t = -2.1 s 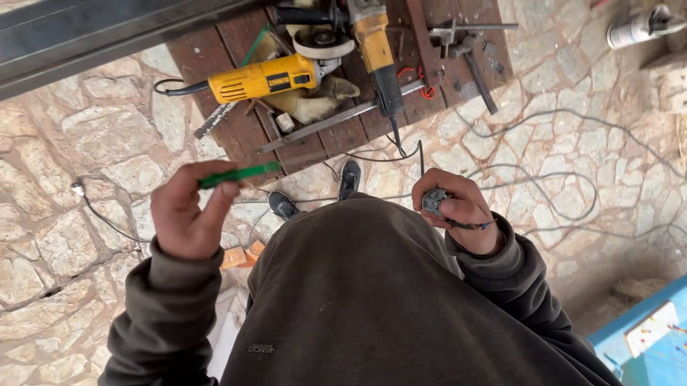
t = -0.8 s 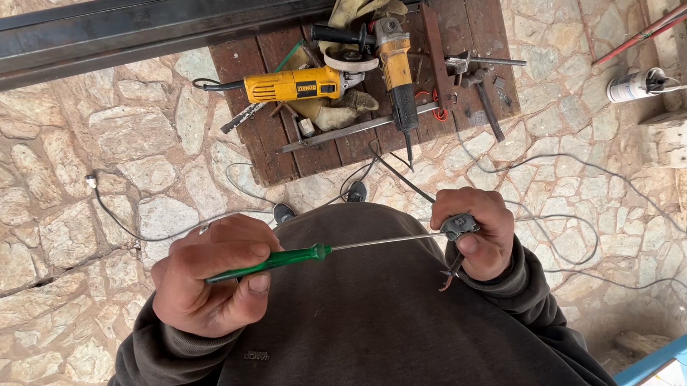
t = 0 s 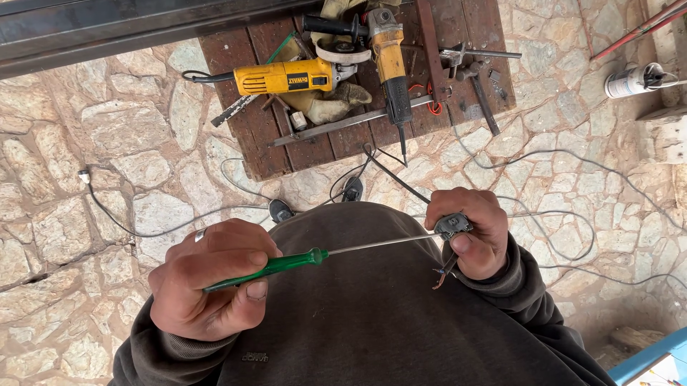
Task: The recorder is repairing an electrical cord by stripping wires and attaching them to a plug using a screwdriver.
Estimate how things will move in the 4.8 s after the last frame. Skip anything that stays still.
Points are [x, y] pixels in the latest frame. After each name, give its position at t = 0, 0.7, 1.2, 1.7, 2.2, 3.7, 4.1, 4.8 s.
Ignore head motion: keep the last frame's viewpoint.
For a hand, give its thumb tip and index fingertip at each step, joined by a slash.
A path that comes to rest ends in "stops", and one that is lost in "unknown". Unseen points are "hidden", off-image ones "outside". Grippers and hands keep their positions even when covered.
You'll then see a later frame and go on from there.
green-handled screwdriver: [318, 256] [323, 252] [328, 245] [325, 239] [331, 256] [317, 252] [322, 242] [317, 254]
grey electrical plug: [452, 225] [449, 227] [446, 222] [443, 227] [437, 227] [418, 225] [415, 222] [409, 230]
black electrical cord: [410, 189] [417, 180] [414, 181] [416, 181] [424, 181] [429, 186] stops
left hand: [264, 276]/[249, 260] [273, 262]/[259, 250] [288, 259]/[266, 231] [286, 254]/[271, 238] [294, 272]/[286, 243] [315, 267]/[303, 249] [310, 250]/[308, 229] [309, 258]/[294, 261]
right hand: [458, 237]/[432, 217] [450, 233]/[434, 216] [450, 230]/[432, 212] [446, 236]/[428, 217] [420, 246]/[425, 219] [402, 244]/[407, 219] [398, 241]/[404, 213] [393, 250]/[401, 220]

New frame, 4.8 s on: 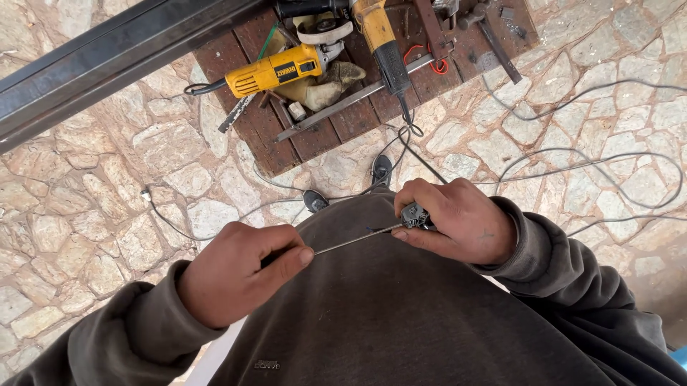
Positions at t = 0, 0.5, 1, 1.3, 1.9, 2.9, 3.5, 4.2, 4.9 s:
green-handled screwdriver: [316, 253] [302, 242] [295, 241] [286, 235] [304, 225] [356, 222] [357, 228] [309, 257] [312, 254]
grey electrical plug: [415, 216] [414, 212] [412, 210] [410, 200] [403, 197] [400, 214] [405, 217] [437, 195] [438, 197]
black electrical cord: [429, 168] [421, 168] [418, 166] [404, 160] [386, 159] [394, 167] [393, 172] [413, 167] [413, 168]
left hand: [306, 259]/[295, 262] [298, 250]/[286, 234] [303, 254]/[282, 230] [289, 247]/[273, 232] [325, 234]/[308, 212] [376, 228]/[363, 209] [375, 233]/[369, 215] [296, 277]/[346, 226] [304, 277]/[346, 223]
right hand: [400, 238]/[404, 206] [397, 235]/[402, 206] [396, 232]/[401, 205] [410, 214]/[398, 199] [410, 202]/[386, 193] [399, 232]/[387, 201] [405, 236]/[396, 206] [427, 213]/[430, 172] [428, 213]/[429, 172]

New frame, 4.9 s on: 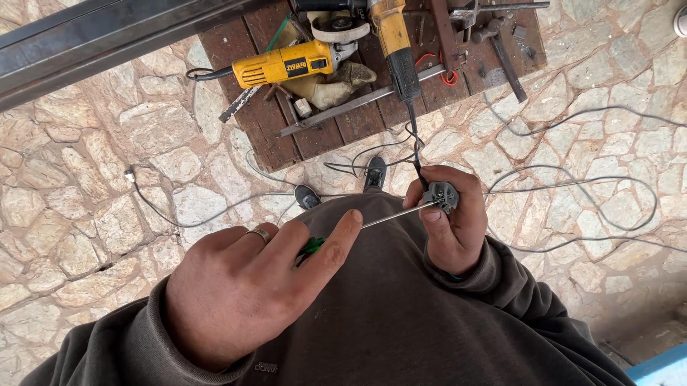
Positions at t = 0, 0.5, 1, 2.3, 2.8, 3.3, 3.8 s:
green-handled screwdriver: [316, 244] [335, 241] [330, 239] [359, 241] [325, 225] [368, 206] [357, 212]
grey electrical plug: [440, 197] [443, 192] [443, 186] [447, 178] [421, 186] [416, 177] [411, 190]
black electrical cord: [418, 166] [418, 152] [421, 157] [422, 159] [407, 149] [403, 145] [408, 152]
left hand: [305, 267]/[354, 215] [310, 252]/[353, 212] [326, 254]/[362, 208] [354, 250]/[381, 219] [321, 243]/[355, 196] [323, 247]/[359, 197] [316, 245]/[346, 207]
right hand: [430, 213]/[432, 171] [422, 201]/[434, 165] [427, 193]/[438, 157] [433, 173]/[448, 147] [408, 187]/[419, 161] [405, 179]/[411, 156] [407, 195]/[403, 161]

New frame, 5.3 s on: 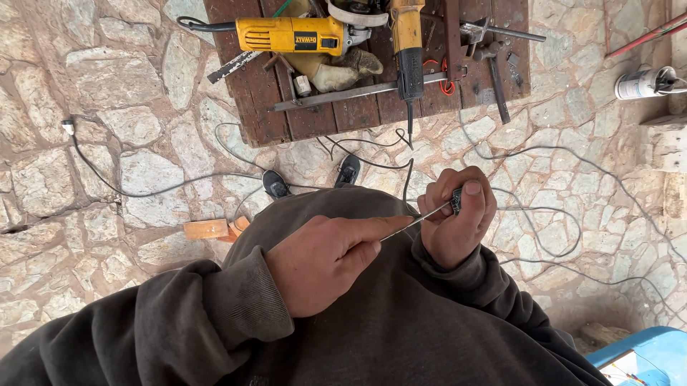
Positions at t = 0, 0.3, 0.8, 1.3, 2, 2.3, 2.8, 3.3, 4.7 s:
green-handled screwdriver: [386, 237] [409, 213] [420, 221] [439, 228] [437, 216] [438, 217] [439, 214] [439, 217] [445, 215]
black electrical cord: [407, 184] [411, 184] [402, 190] [403, 189] [403, 190] [392, 201] [384, 200] [385, 203] [387, 209]
left hand: [378, 245]/[412, 218] [351, 240]/[401, 201] [354, 255]/[419, 198] [395, 264]/[437, 220] [379, 266]/[428, 215] [373, 260]/[426, 218] [375, 262]/[423, 215] [378, 265]/[426, 223] [387, 260]/[430, 220]
right hand: [474, 180]/[452, 196] [475, 175]/[450, 194] [473, 178]/[444, 212] [477, 187]/[456, 207] [463, 181]/[450, 202] [471, 182]/[444, 167] [491, 174]/[453, 199] [475, 180]/[455, 198] [469, 181]/[455, 197]

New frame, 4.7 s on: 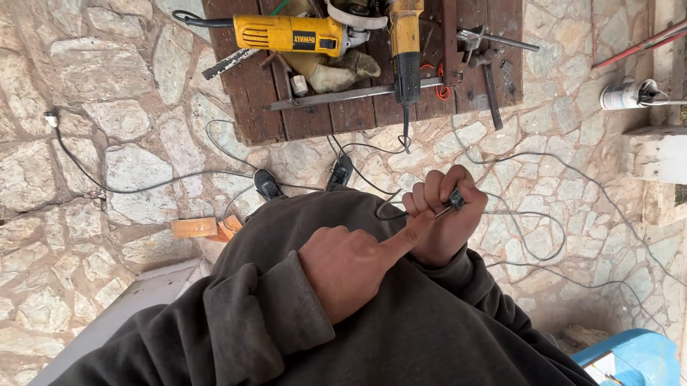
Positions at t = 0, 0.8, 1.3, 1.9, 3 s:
green-handled screwdriver: [438, 214] [433, 203] [317, 131] hidden hidden
grey electrical plug: [455, 198] [454, 187] [479, 155] [498, 168] [629, 124]
black electrical cord: [380, 207] [390, 192] [439, 157] [455, 160] [614, 97]
left hand: [380, 259]/[423, 219] [398, 240]/[426, 198] [307, 141]/[308, 130] [309, 112]/[317, 102] [596, 138]/[593, 122]
right hand: [462, 181]/[447, 196] [464, 169]/[447, 180] [493, 143]/[475, 148] [509, 160]/[491, 165] [636, 117]/[622, 122]

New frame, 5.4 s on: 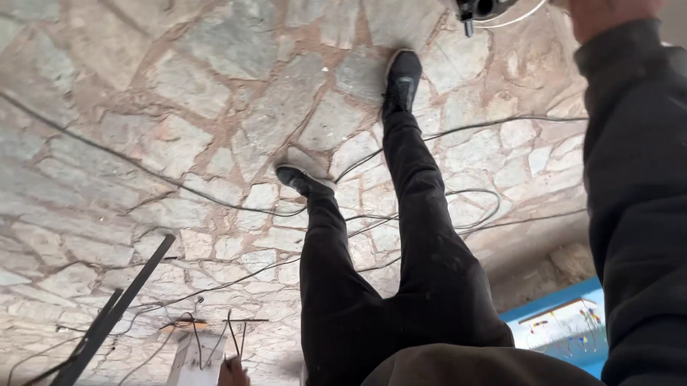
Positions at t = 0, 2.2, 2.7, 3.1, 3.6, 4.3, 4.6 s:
black electrical cord: [233, 338] outside outside outside outside outside outside
right hand: [606, 5]/[618, 1] outside outside outside outside outside outside

